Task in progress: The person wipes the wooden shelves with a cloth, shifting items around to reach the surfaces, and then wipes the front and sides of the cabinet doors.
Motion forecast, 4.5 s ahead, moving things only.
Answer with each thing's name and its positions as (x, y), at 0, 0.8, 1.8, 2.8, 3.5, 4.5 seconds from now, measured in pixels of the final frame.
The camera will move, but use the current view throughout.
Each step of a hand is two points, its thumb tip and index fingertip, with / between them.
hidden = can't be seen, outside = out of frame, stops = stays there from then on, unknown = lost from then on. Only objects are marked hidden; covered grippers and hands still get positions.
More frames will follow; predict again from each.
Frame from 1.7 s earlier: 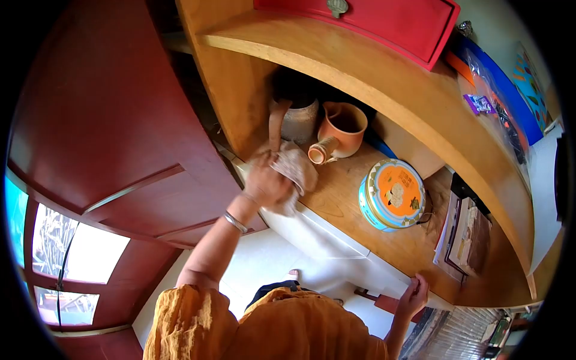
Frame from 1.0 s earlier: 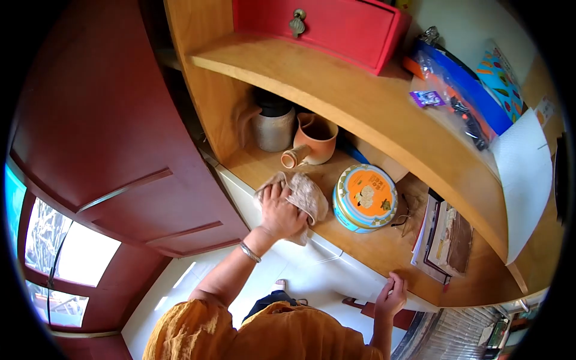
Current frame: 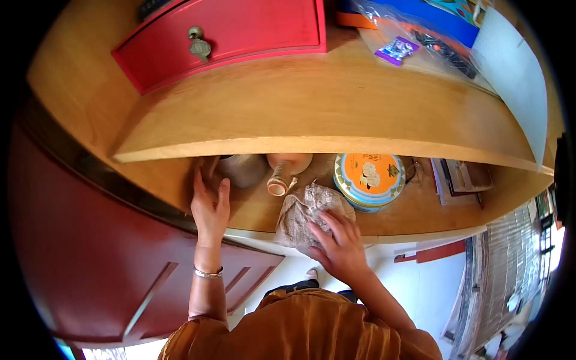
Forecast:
beige cleaning cloth: (311, 214) (310, 209) (312, 209) (313, 210) (313, 211) (327, 198)
clay pot with side handle: (287, 166) (287, 166) (287, 166) (301, 155) (305, 149) hidden
left hand: (226, 180)/(202, 169) (220, 137)/(221, 138) (232, 108)/(232, 112) (277, 157)/(283, 160) (281, 141)/(288, 144) (272, 115)/(284, 118)
right hand: (312, 248)/(313, 226) (301, 243)/(308, 219) (303, 243)/(308, 221) (303, 244)/(312, 222) (304, 245)/(312, 223) (299, 243)/(308, 220)

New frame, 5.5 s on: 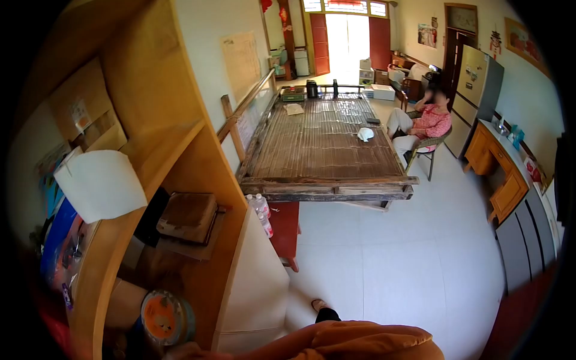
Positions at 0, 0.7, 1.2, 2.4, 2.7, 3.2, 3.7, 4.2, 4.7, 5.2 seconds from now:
beige cleaning cloth: (176, 352) outside outside outside outside outside (166, 357) outside outside outside
round orange and blue tin: (167, 318) (167, 318) (167, 318) (167, 318) (167, 318) (167, 318) (167, 318) (167, 318) (162, 332) outside
left hand: outside/(139, 359) outside outside outside outside outside (157, 338)/(146, 331) outside/(177, 358) outside outside
right hand: outside outside outside (203, 341)/(193, 341) (205, 342)/(193, 341) (206, 346)/(193, 344) (205, 349)/(195, 346) (197, 320)/(176, 306) (189, 332)/(162, 316) outside

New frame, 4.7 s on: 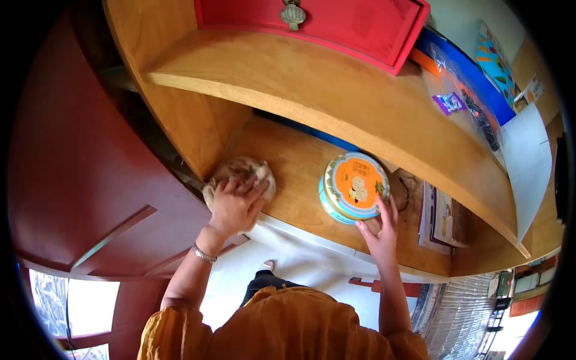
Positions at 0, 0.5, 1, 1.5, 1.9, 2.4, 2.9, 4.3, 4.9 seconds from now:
beige cleaning cloth: (241, 182) (257, 194) (263, 195) (266, 198) (265, 197) (327, 202) (384, 199) (395, 201) (393, 249)
round orange and blue tin: (355, 187) (279, 158) stops
left hand: (260, 198)/(264, 180) (274, 223)/(282, 206) (275, 223)/(283, 208) (277, 224)/(282, 207) (277, 224)/(283, 206) (339, 228)/(354, 213) (408, 207)/(415, 192) (414, 220)/(420, 202) (407, 273)/(419, 261)
right hand: (358, 224)/(378, 196) (302, 177)/(303, 162) (323, 168)/(329, 160) (405, 200)/(416, 195) (452, 213)/(456, 210) (465, 227)/(475, 222) (503, 270)/(506, 266) (498, 258)/(500, 253) (495, 258)/(498, 252)

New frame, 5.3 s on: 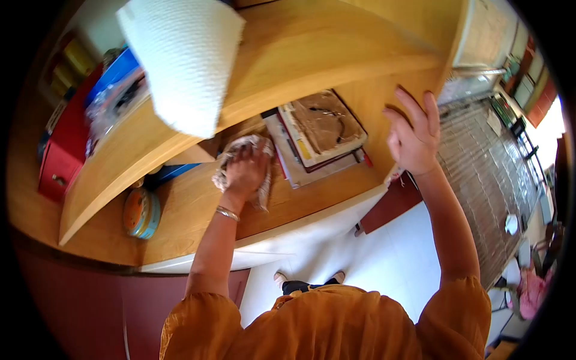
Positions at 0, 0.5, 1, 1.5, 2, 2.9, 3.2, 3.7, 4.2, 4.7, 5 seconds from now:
beige cleaning cloth: (246, 165) (237, 131) hidden hidden hidden (355, 198) (356, 202) (323, 207) (234, 232) (163, 252) (162, 252)
left hand: (266, 158)/(262, 141) (249, 121)/(245, 117) (249, 135)/(241, 123) (259, 217)/(255, 193) (282, 245)/(297, 232) (362, 201)/(362, 173) (364, 202)/(364, 174) (330, 217)/(335, 189) (246, 244)/(242, 219) (185, 270)/(172, 246) (183, 267)/(173, 245)
right hand: (398, 124)/(391, 111) (371, 124)/(367, 117) (375, 112)/(373, 98) (381, 124)/(382, 117) (369, 112)/(368, 97) (367, 113)/(369, 101) (372, 117)/(369, 99) (381, 127)/(385, 114) (384, 133)/(392, 117) (374, 230)/(384, 214) (328, 301)/(331, 289)

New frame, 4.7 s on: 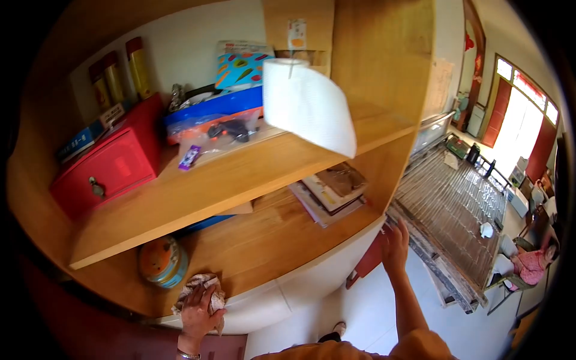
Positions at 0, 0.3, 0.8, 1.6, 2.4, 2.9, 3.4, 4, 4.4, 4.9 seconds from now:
beige cleaning cloth: (201, 295) (197, 297) (267, 270) (338, 242) (320, 255) (323, 255) (334, 248) (286, 276) (346, 241) (288, 273)
left hand: (226, 312)/(213, 288) (221, 310)/(209, 288) (291, 284)/(289, 259) (353, 253)/(359, 237) (333, 262)/(341, 246) (335, 260)/(341, 243) (347, 251)/(354, 235) (303, 280)/(309, 264) (361, 246)/(365, 234) (306, 282)/(313, 267)
right hand: (387, 240)/(392, 226) (357, 322)/(357, 311) (381, 320)/(380, 313) (407, 322)/(407, 314) (390, 330)/(389, 324) (382, 347)/(383, 345) (383, 349)/(382, 350) (382, 343)/(381, 344) (398, 341)/(397, 345) (385, 335)/(384, 338)

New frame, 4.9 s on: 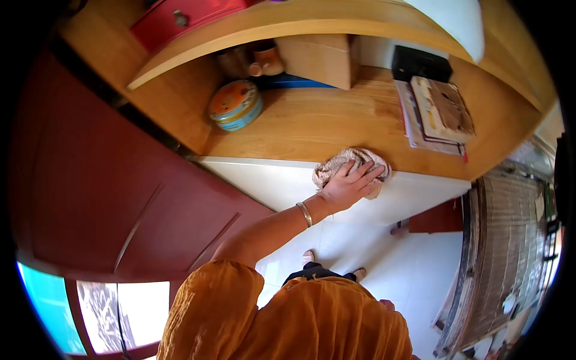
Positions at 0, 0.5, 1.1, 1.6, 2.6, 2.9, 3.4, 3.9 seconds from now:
beige cleaning cloth: (351, 169) (258, 164) (227, 163) (307, 200) (291, 138) (293, 139) (290, 146) (265, 153)
dark red panelled door: (112, 180) (112, 180) (112, 180) (112, 180) (98, 198) (102, 207) (117, 302) (153, 350)
left hand: (362, 190)/(378, 179) (278, 184)/(273, 157) (253, 159)/(238, 146) (327, 209)/(330, 182) (188, 164)/(185, 160) (196, 186)/(192, 185) (254, 289)/(251, 302) (248, 310)/(238, 314)
right hand: (380, 302)/(377, 304) (385, 288)/(386, 288) (384, 278)/(386, 278) (355, 199)/(341, 187) (277, 173)/(276, 149) (277, 173)/(276, 149) (280, 179)/(276, 153) (262, 171)/(247, 162)

